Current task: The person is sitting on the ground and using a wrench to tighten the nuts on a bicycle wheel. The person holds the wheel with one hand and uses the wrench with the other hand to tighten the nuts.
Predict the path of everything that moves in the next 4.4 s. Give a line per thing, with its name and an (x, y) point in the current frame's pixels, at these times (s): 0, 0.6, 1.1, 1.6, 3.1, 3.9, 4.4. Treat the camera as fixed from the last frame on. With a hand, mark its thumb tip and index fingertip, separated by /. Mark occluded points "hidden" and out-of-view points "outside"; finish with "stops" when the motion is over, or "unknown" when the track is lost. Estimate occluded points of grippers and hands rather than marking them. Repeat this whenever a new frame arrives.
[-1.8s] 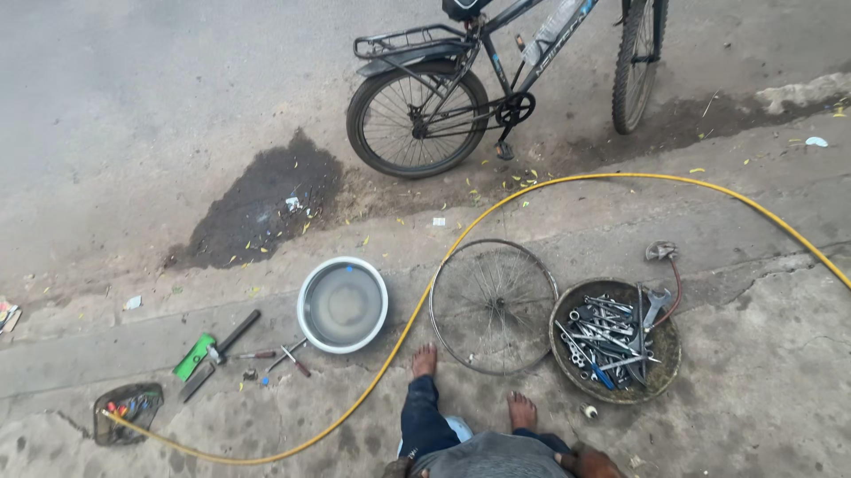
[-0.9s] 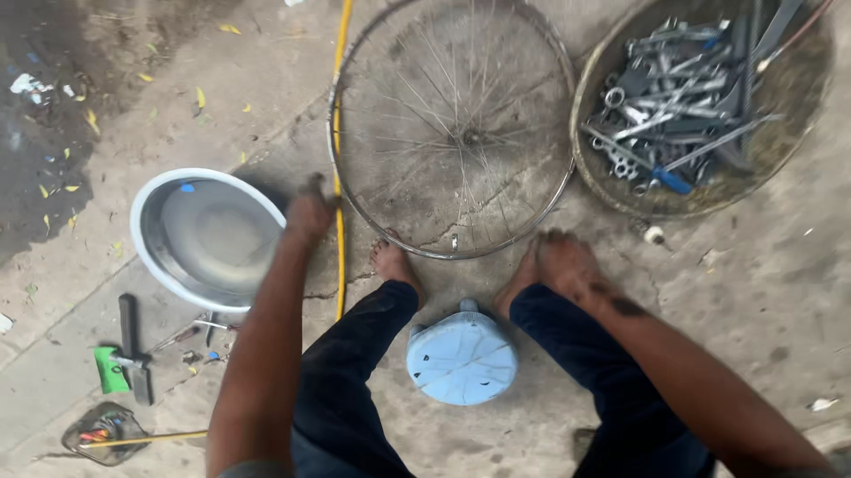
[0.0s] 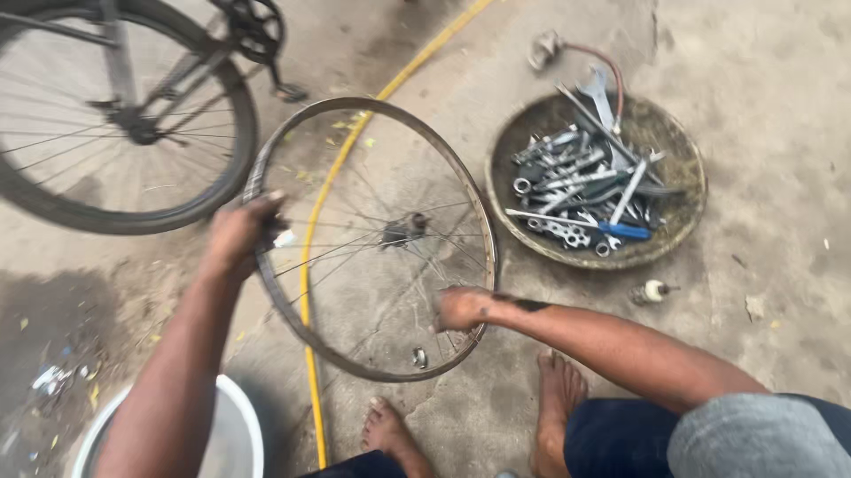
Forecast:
rusty spoked bicycle wheel rim: (382, 236) (438, 183) (438, 176) (442, 172) (451, 180) (446, 172) (429, 165)
small round metal spoke wrench: (419, 357) (432, 287) (432, 284) (430, 279) hidden hidden hidden
left hand: (284, 205)/(284, 223) (421, 145)/(385, 136) (431, 137)/(408, 123) (438, 121)/(429, 127) (463, 150)/(432, 124) (451, 243)/(438, 236) (436, 214)/(428, 217)
right hand: (435, 323)/(452, 316) (435, 276)/(440, 257) (439, 273)/(441, 261) (435, 279)/(433, 253) (433, 286)/(444, 291) (428, 281)/(435, 283) (423, 278)/(433, 283)

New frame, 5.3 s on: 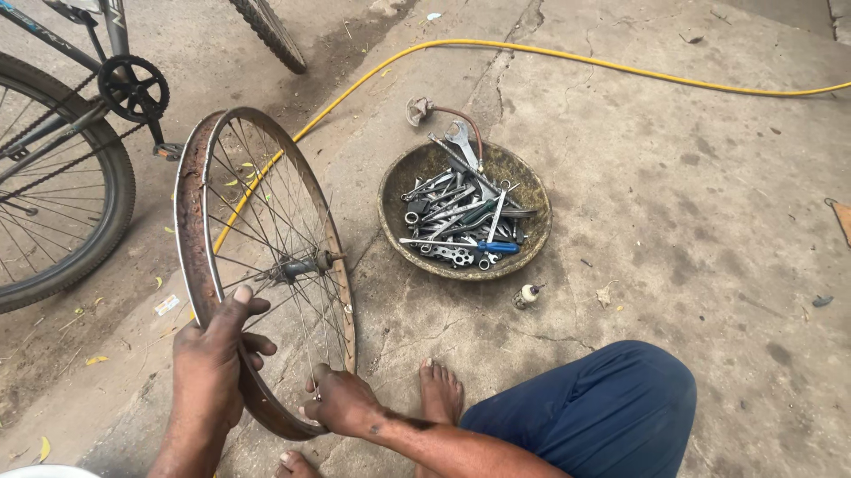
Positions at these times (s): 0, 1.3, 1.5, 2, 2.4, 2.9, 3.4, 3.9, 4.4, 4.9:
rusty spoked bicycle wheel rim: (270, 271) (321, 270) (316, 268) (310, 267) (318, 262) (309, 266) (301, 265) (287, 287) (274, 298) (291, 295)
small round metal spoke wrench: (316, 392) hidden hidden hidden hidden hidden hidden (328, 414) (382, 359) (368, 446)
left hand: (236, 294)/(255, 306) (329, 312)/(318, 337) (326, 309)/(320, 334) (320, 299)/(317, 319) (323, 300)/(318, 317) (321, 298)/(318, 317) (307, 293)/(309, 307) (294, 290)/(302, 304) (257, 273)/(276, 286) (283, 273)/(297, 284)
right hand: (311, 408)/(316, 393) (297, 412)/(302, 428) (310, 409)/(311, 422) (305, 404)/(315, 418) (318, 400)/(317, 412) (316, 399)/(319, 405) (307, 405)/(313, 414) (319, 394)/(322, 400) (377, 341)/(374, 346) (356, 424)/(357, 424)

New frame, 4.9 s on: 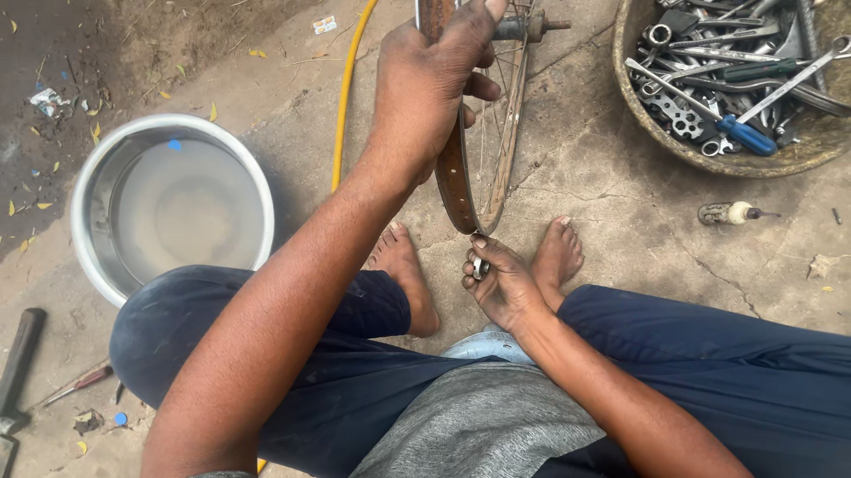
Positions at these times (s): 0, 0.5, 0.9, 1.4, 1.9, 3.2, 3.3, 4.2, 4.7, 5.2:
rusty spoked bicycle wheel rim: (479, 60) (474, 61) (484, 63) (502, 56) (528, 58) (530, 60) (530, 61) (514, 61) (516, 64) (531, 63)
small round metal spoke wrench: (479, 267) (477, 271) (480, 261) (470, 205) hidden (474, 213) (473, 213) (464, 213) (459, 212) hidden
left hand: (487, 14)/(487, 46) (504, 21)/(494, 59) (510, 46)/(498, 64) (546, 72)/(525, 96) (572, 97)/(532, 123) (578, 95)/(536, 114) (581, 94)/(537, 112) (564, 90)/(529, 110) (565, 95)/(532, 116) (582, 98)/(540, 118)
right hand: (474, 243)/(473, 242) (472, 248)/(474, 248) (479, 249)/(476, 244) (474, 199)/(466, 193) (464, 206)/(466, 197) (475, 207)/(467, 206) (472, 208)/(466, 207) (470, 204)/(458, 197) (457, 218)/(455, 207) (460, 211)/(472, 218)

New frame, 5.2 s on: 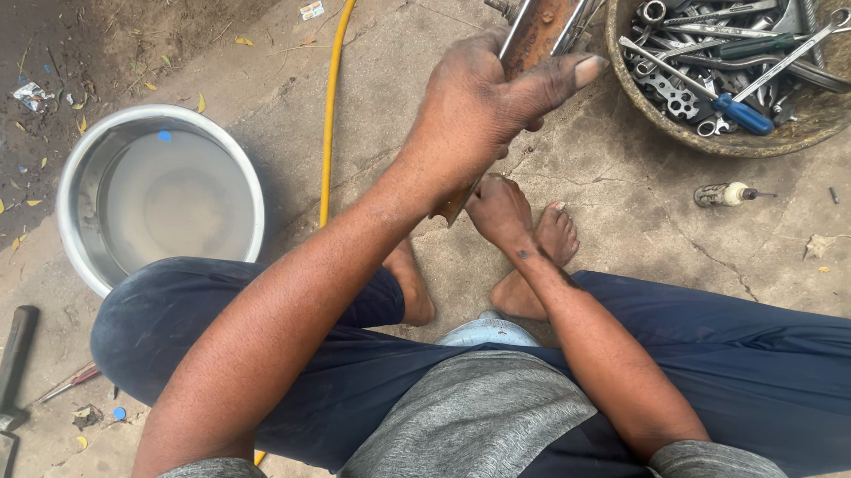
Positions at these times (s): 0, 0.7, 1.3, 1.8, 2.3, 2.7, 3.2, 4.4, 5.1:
rusty spoked bicycle wheel rim: (539, 40) outside (550, 38) outside (559, 11) (551, 33) (576, 7) outside outside
left hand: (592, 76)/(546, 99) (596, 56)/(546, 96) (599, 59)/(561, 93) (602, 46)/(534, 112) (606, 68)/(555, 118) (607, 61)/(570, 95) (611, 62)/(569, 102) (604, 46)/(550, 78) (594, 34)/(554, 64)
right hand: (461, 200)/(473, 207) (471, 207)/(460, 202) (471, 200)/(480, 187) (477, 195)/(469, 197) (471, 196)/(477, 197) (464, 210)/(472, 199) (479, 191)/(488, 185) (476, 190)/(476, 197) (472, 190)/(476, 191)

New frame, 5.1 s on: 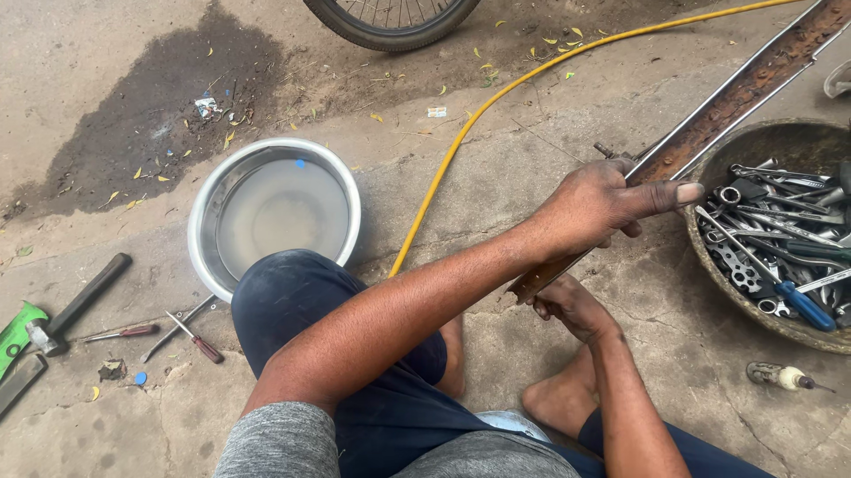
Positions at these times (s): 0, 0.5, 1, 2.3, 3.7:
rusty spoked bicycle wheel rim: (691, 139) (694, 143) (672, 152) (652, 169) (662, 179)
left hand: (704, 199)/(653, 209) (705, 204)/(643, 218) (684, 200)/(636, 215) (671, 193)/(626, 200) (684, 211)/(633, 217)
right hand: (530, 285)/(532, 288) (531, 286)/(530, 290) (521, 275)/(524, 281) (511, 273)/(517, 279) (522, 284)/(522, 290)

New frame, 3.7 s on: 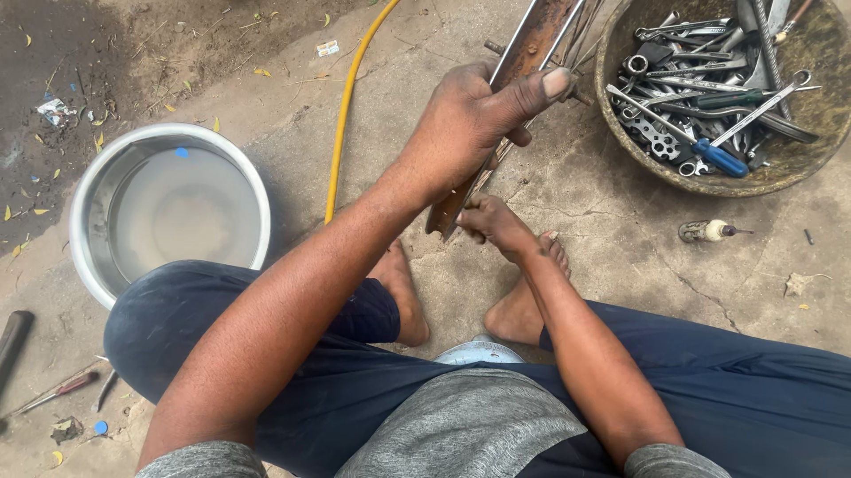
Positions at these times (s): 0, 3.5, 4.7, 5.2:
rusty spoked bicycle wheel rim: (532, 64) hidden (551, 57) (551, 60)
right hand: (458, 216)/(459, 222) (479, 214)/(487, 222) (465, 208)/(469, 211) (470, 206)/(471, 213)

